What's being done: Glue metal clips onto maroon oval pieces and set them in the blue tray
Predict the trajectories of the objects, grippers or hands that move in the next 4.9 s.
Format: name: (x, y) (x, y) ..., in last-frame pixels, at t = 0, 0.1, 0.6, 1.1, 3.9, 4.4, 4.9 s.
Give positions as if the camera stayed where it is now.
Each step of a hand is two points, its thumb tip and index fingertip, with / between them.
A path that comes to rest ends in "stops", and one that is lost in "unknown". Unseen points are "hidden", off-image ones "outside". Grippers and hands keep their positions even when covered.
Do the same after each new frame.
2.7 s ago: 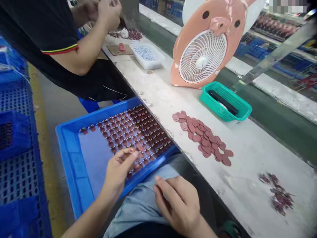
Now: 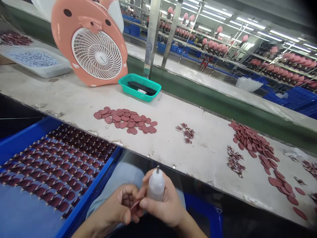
clear plastic glue bottle: (156, 187) (167, 177) (188, 173) (177, 200) (165, 142) stops
maroon oval piece: (136, 204) (134, 200) (129, 179) (129, 182) hidden hidden (115, 176)
left hand: (127, 219)/(138, 203) (130, 206)/(141, 193) (127, 177)/(133, 172) (129, 183)/(133, 173) unknown
right hand: (140, 209)/(145, 181) (153, 187)/(157, 165) (194, 177)/(180, 160) (183, 211)/(171, 182) (171, 141)/(173, 130) (174, 127)/(178, 128) (175, 134)/(176, 137)

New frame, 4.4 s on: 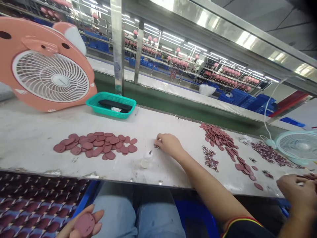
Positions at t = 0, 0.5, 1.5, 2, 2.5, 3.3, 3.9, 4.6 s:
maroon oval piece: hidden (90, 224) (105, 237) (111, 235) (108, 235) (107, 234) (109, 230) (113, 227)
small metal clip: hidden (156, 149) (119, 220) (117, 226) (115, 229) (112, 234) (114, 230) (118, 224)
right hand: (154, 142)/(158, 141) (157, 149)/(158, 150) (121, 232)/(118, 219) (120, 232)/(113, 225) (121, 234)/(113, 230) (120, 235)/outside (122, 229)/(111, 236) (123, 227)/(115, 226)

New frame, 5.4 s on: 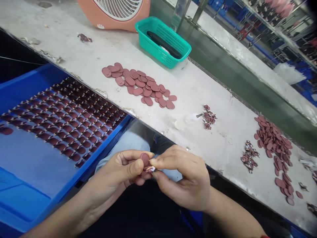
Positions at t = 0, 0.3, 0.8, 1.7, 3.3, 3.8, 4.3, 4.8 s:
clear plastic glue bottle: (185, 122) (185, 122) (185, 122) (185, 122) hidden hidden (190, 156) hidden
maroon oval piece: (145, 161) (140, 158) (135, 152) outside (12, 140) stops
small metal clip: (150, 169) (143, 161) (137, 156) outside (5, 138) stops
maroon oval piece: hidden hidden hidden hidden (86, 75) (94, 107) (106, 156) (123, 160)
left hand: (147, 160)/(152, 160) (138, 154)/(143, 157) (113, 148)/(138, 147) outside (96, 75)/(102, 79) unknown
right hand: (156, 168)/(151, 167) (150, 174)/(150, 148) (135, 162)/(130, 155) (104, 158)/(99, 156) unknown

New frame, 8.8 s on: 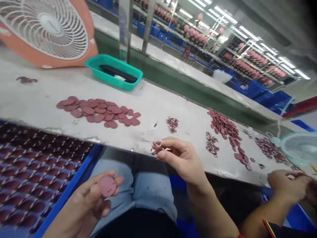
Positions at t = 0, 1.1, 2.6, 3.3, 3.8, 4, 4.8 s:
maroon oval piece: (107, 186) (106, 197) (112, 192) (109, 195) (106, 199) (104, 203) (86, 209)
small metal clip: (157, 148) (113, 194) (112, 187) (111, 193) (108, 197) (104, 200) (78, 211)
left hand: (104, 179)/(109, 173) (105, 189)/(117, 195) (107, 183)/(107, 188) (108, 185)/(107, 192) (109, 192)/(107, 196) (105, 197)/(108, 200) (78, 198)/(102, 200)
right hand: (157, 155)/(157, 146) (113, 201)/(110, 196) (114, 190)/(114, 197) (112, 196)/(107, 198) (110, 200)/(105, 203) (102, 222)/(98, 196) (120, 203)/(114, 191)

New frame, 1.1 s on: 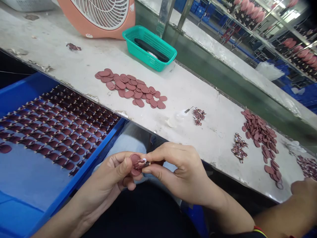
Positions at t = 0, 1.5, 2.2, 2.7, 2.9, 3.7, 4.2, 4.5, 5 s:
maroon oval piece: (135, 164) (134, 161) (134, 163) (134, 166) (132, 168) (120, 168) (121, 166) (126, 164) (125, 161)
small metal clip: (143, 163) (137, 157) (137, 162) (136, 165) (134, 166) (114, 168) (123, 175) (128, 165) (126, 160)
left hand: (137, 157)/(143, 166) (130, 153)/(132, 157) (132, 155)/(133, 160) (137, 160)/(133, 163) (134, 164)/(134, 167) (114, 157)/(132, 165) (115, 166)/(132, 161) (125, 159)/(130, 165) (123, 161)/(122, 159)
right hand: (143, 169)/(142, 164) (141, 160)/(140, 167) (140, 164)/(136, 165) (139, 167)/(135, 169) (134, 183)/(131, 160) (151, 173)/(147, 160) (144, 178)/(136, 168) (135, 171)/(126, 163) (131, 163)/(124, 160)

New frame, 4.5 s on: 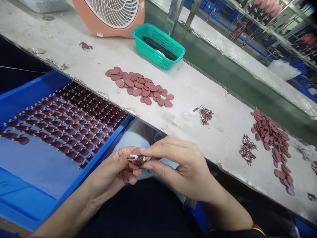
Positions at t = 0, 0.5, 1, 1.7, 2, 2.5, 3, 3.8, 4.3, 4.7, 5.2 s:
maroon oval piece: (136, 159) (134, 155) (134, 153) (134, 152) (132, 153) (129, 166) (126, 167) (115, 138) (17, 142) (22, 143) (26, 143)
small metal clip: (138, 159) (135, 154) (135, 152) (136, 151) (126, 154) (122, 183) (121, 184) (106, 143) (3, 145) (9, 144) (14, 143)
left hand: (135, 153)/(139, 160) (134, 155)/(131, 154) (133, 153)/(130, 151) (133, 148)/(134, 150) (131, 148)/(133, 158) (126, 160)/(138, 162) (120, 165)/(138, 163) (113, 141)/(109, 145) (28, 142)/(14, 141) (32, 143)/(23, 140) (36, 137)/(26, 142)
right hand: (146, 165)/(138, 156) (141, 157)/(135, 154) (141, 154)/(135, 152) (139, 160)/(134, 147) (151, 161)/(148, 148) (128, 190)/(131, 175) (130, 185)/(130, 175) (116, 146)/(112, 141) (125, 156)/(121, 154) (131, 150)/(127, 149) (139, 146)/(136, 144)

